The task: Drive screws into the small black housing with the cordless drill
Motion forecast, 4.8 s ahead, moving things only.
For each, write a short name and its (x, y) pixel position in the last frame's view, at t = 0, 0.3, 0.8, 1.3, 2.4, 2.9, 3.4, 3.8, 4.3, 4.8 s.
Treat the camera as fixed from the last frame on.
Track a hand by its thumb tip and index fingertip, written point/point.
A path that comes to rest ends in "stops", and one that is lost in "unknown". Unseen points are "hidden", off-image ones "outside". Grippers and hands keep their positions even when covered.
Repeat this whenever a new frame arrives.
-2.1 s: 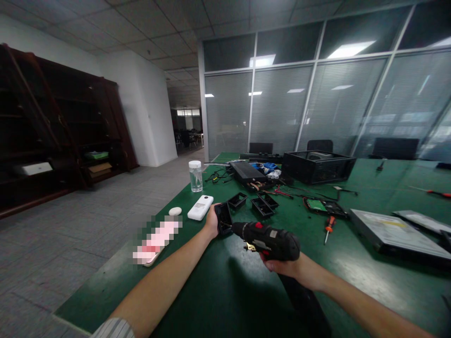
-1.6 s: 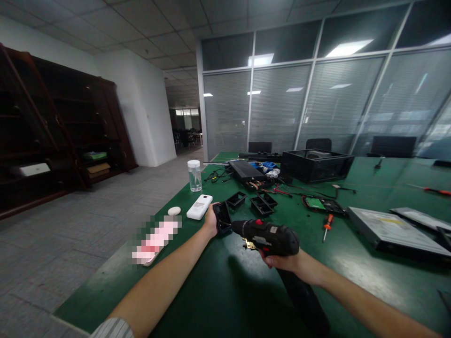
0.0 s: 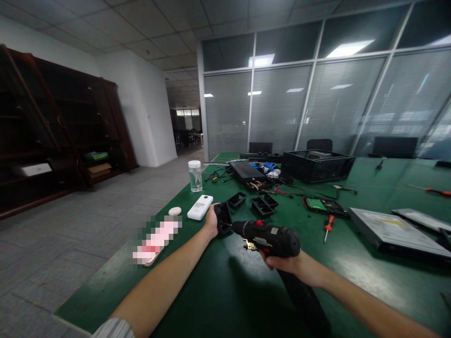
right hand: (266, 261)/(261, 257) (267, 261)/(259, 252) (267, 262)/(262, 259) (266, 261)/(258, 253) (266, 262)/(264, 261) (270, 257)/(264, 260) (277, 260)/(258, 245) (278, 264)/(265, 260) (273, 269)/(260, 261) (272, 267)/(263, 260)

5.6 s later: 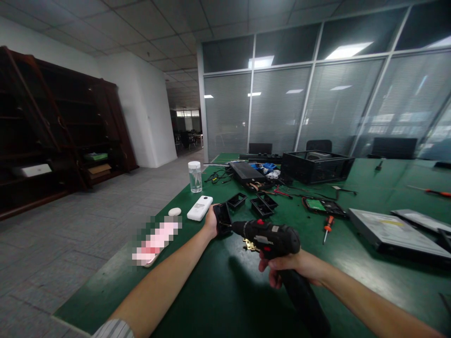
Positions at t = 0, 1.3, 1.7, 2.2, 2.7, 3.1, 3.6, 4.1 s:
right hand: (270, 266)/(261, 260) (271, 276)/(260, 259) (270, 273)/(262, 264) (267, 269)/(263, 264) (267, 266)/(266, 265) (268, 262)/(266, 260) stops

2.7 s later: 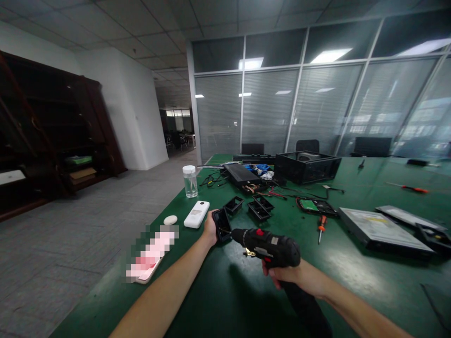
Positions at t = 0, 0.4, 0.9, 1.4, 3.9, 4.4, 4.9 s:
right hand: (269, 275)/(267, 273) (270, 272)/(267, 269) (270, 273)/(267, 272) (272, 271)/(268, 270) (278, 268)/(268, 271) stops

